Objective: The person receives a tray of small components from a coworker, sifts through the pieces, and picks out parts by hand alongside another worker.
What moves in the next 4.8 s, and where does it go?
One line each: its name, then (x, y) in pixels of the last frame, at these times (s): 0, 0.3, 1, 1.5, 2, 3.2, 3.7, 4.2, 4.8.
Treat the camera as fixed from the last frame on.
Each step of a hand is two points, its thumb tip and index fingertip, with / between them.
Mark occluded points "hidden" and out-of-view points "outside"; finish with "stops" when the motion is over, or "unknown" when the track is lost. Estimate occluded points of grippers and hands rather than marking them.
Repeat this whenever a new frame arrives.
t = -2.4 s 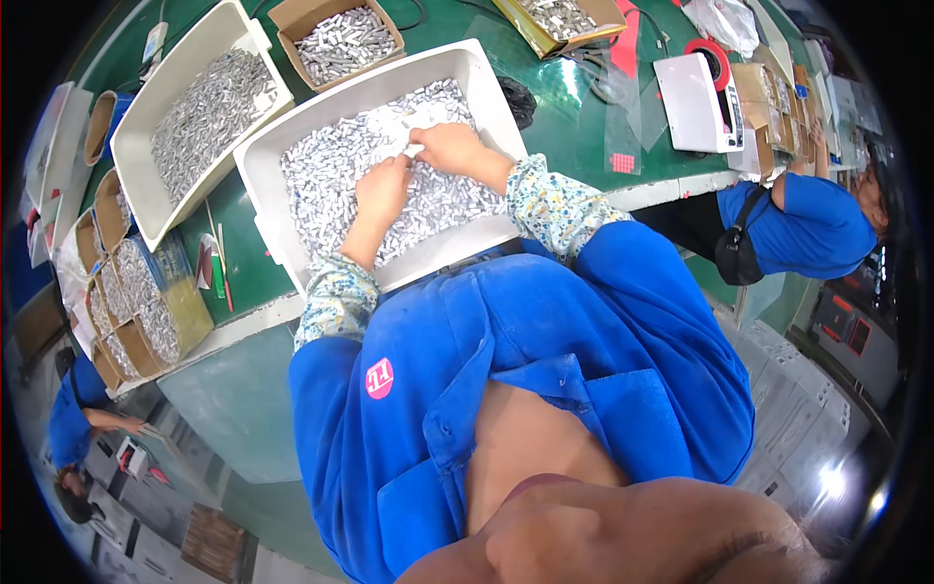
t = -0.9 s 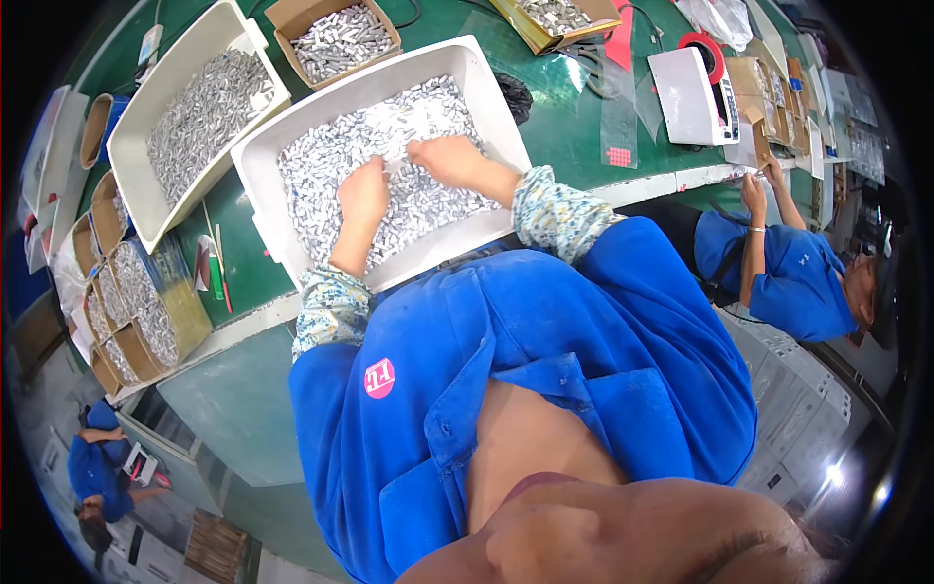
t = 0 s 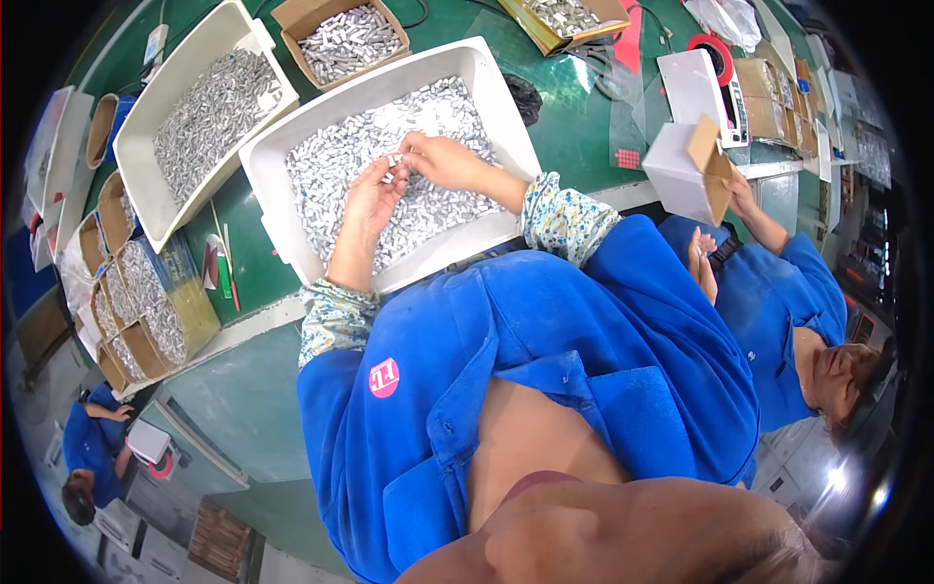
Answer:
bunch of small silver metal parts: (391, 165) (384, 172) (369, 179) (368, 182) (375, 173) (384, 183) (363, 202) (271, 242) (189, 289)
bunch of small silver metal parts: hidden hidden hidden hidden (428, 152) (390, 174) (370, 191) (385, 188) (402, 185)
left hand: (383, 159)/(391, 158) (375, 166)/(384, 162) (359, 171)/(369, 163) (359, 173)/(368, 165) (363, 168)/(374, 159) (376, 183)/(386, 178) (348, 201)/(358, 193) (121, 352)/(125, 349) (175, 290)/(172, 271)
right hand: (406, 160)/(405, 150) (429, 132)/(429, 141) (440, 140)/(442, 132) (415, 164)/(417, 159) (414, 132)/(397, 140) (389, 187)/(380, 172) (368, 204)/(351, 191) (392, 184)/(387, 183) (377, 164)/(373, 174)

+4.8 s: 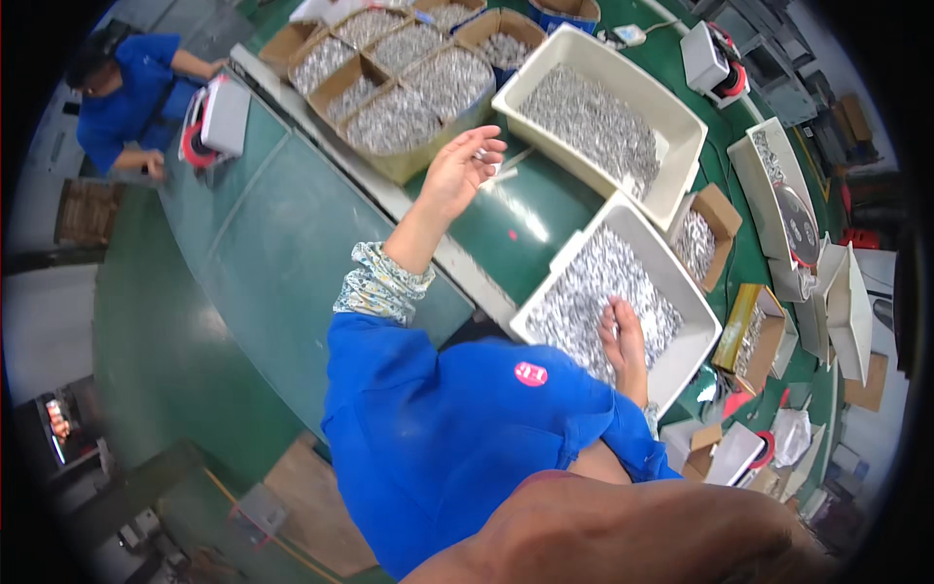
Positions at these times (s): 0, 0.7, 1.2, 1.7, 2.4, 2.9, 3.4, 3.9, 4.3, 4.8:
bunch of small silver metal parts: (480, 155) (584, 319) (613, 286) (689, 235) hidden hidden hidden hidden hidden hidden
left hand: (480, 139)/(493, 129) (583, 315)/(592, 305) (607, 256)/(625, 278) (690, 229)/(694, 238) (577, 313)/(587, 308) (608, 307)/(611, 307) (595, 291)/(593, 289) (628, 286)/(630, 287) (613, 264)/(615, 278) (604, 303)/(606, 295)
right hand: (623, 302)/(612, 300) (643, 323)/(636, 308) (707, 294)/(697, 280) (599, 351)/(600, 349) (614, 310)/(617, 306) (611, 318)/(613, 314) (617, 317)/(617, 313) (647, 313)/(641, 310) (613, 307)/(618, 304) (631, 324)/(635, 322)

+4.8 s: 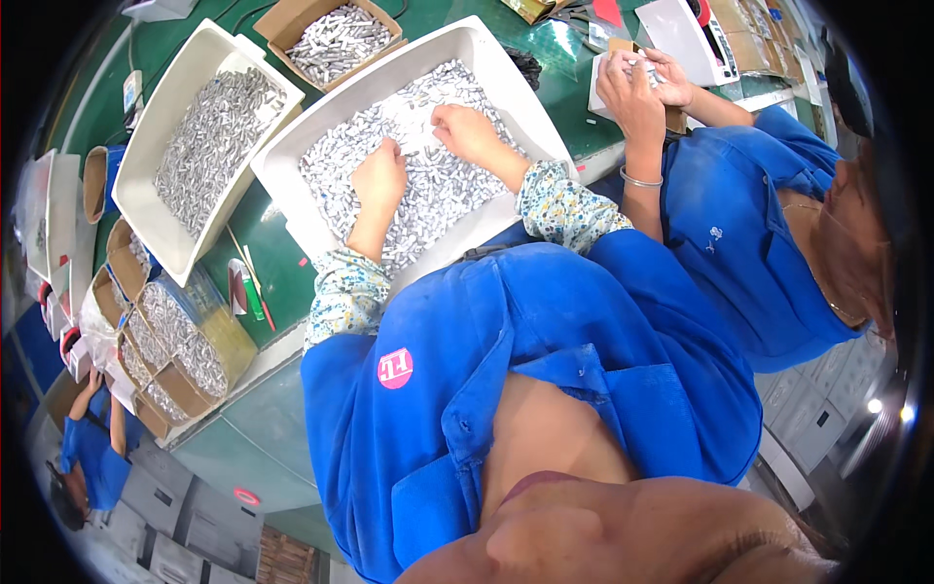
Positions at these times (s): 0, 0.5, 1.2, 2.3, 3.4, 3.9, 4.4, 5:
left hand: (403, 159)/(394, 155) (399, 159)/(394, 154) (385, 158)/(400, 162) (410, 185)/(404, 184) (366, 165)/(376, 166) (365, 158)/(367, 165) (386, 175)/(378, 173) (360, 167)/(370, 169)
right hand: (435, 131)/(436, 123) (434, 154)/(431, 155) (443, 127)/(442, 121) (423, 117)/(417, 117) (413, 149)/(407, 151) (392, 143)/(387, 140) (416, 118)/(416, 119) (411, 115)/(413, 117)

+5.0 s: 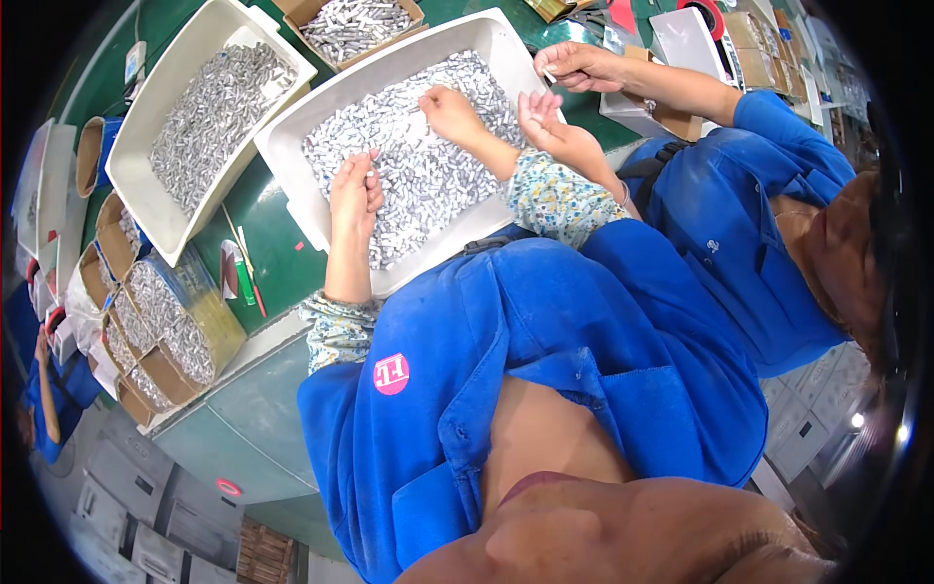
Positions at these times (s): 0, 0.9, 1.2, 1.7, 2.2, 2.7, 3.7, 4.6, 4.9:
bunch of small silver metal parts: hidden hidden hidden hidden hidden (362, 181) (365, 181) (363, 165) (376, 155)
left hand: (365, 152)/(374, 155) (372, 167)/(365, 164) (387, 184)/(383, 181) (370, 183)/(365, 183) (378, 180)/(378, 174) (358, 165)/(375, 164) (346, 166)/(366, 146) (325, 165)/(349, 131) (325, 169)/(351, 126)
right hand: (419, 103)/(420, 105) (408, 151)/(410, 152) (386, 126)/(386, 133) (412, 121)/(413, 118) (407, 143)/(409, 136) (414, 140)/(421, 132) (403, 127)/(397, 138) (394, 122)/(369, 132) (391, 123)/(363, 128)

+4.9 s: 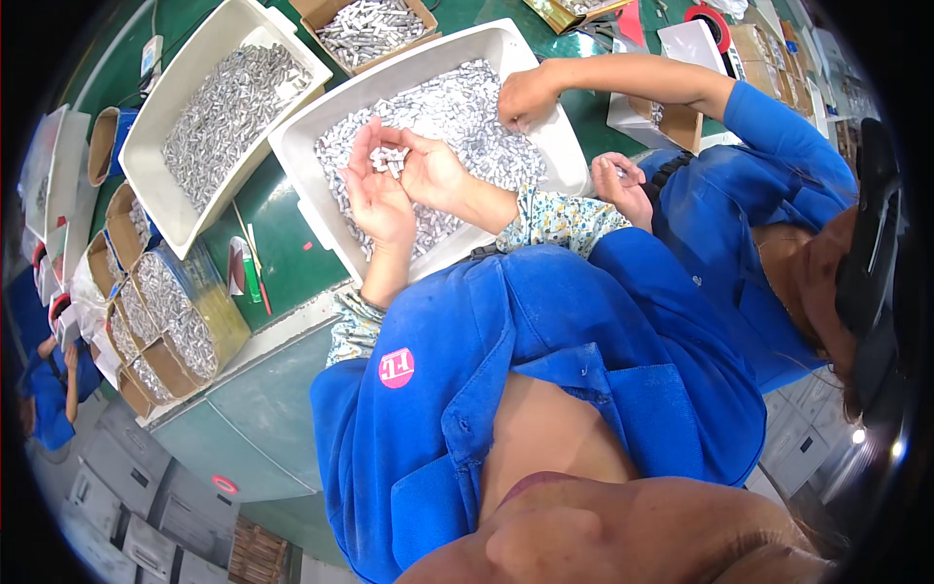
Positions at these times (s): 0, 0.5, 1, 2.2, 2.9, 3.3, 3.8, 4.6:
bunch of small silver metal parts: (388, 159) (385, 55) hidden hidden hidden hidden hidden hidden
left hand: (338, 171)/(366, 129) (305, 207)/(319, 178) (341, 188)/(344, 177) (407, 208)/(400, 211) (369, 192)/(381, 179) (358, 193)/(371, 181) (355, 200)/(367, 183) (365, 199)/(368, 186)
right hand: (404, 128)/(376, 132) (397, 25)/(364, 38) (414, 129)/(411, 127) (432, 186)/(426, 182) (460, 204)/(458, 195) (464, 212)/(457, 208) (420, 151)/(415, 149) (414, 164)/(408, 165)

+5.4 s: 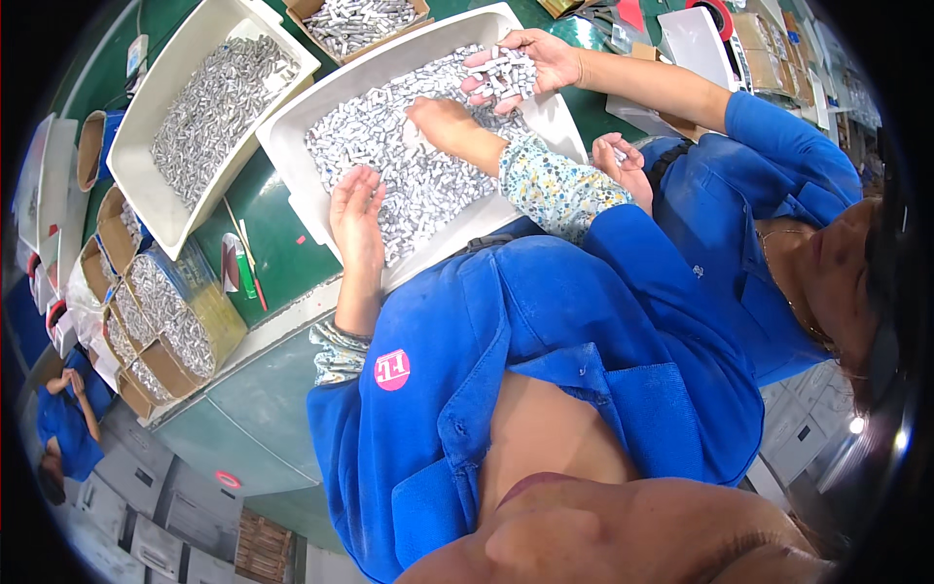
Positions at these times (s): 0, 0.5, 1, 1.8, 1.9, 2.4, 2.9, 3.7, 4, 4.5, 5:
bunch of small silver metal parts: hidden hidden hidden (377, 173) (378, 175) (388, 169) (393, 170) (388, 176) (391, 176) (386, 191) (376, 195)
left hand: (360, 183)/(357, 168) (364, 182)/(375, 179) (380, 167)/(375, 169) (347, 168)/(375, 148) (345, 168)/(375, 148) (382, 172)/(387, 162) (391, 171)/(394, 165) (380, 166)/(396, 160) (380, 167)/(394, 164) (377, 170)/(389, 165) (357, 177)/(372, 178)
right hand: (422, 121)/(417, 119) (398, 145)/(395, 141) (407, 155)/(403, 154) (400, 138)/(389, 136) (403, 141)/(393, 135) (402, 152)/(391, 150) (404, 157)/(395, 156) (413, 144)/(397, 145) (403, 159)/(393, 158) (406, 172)/(404, 167) (396, 135)/(392, 126)

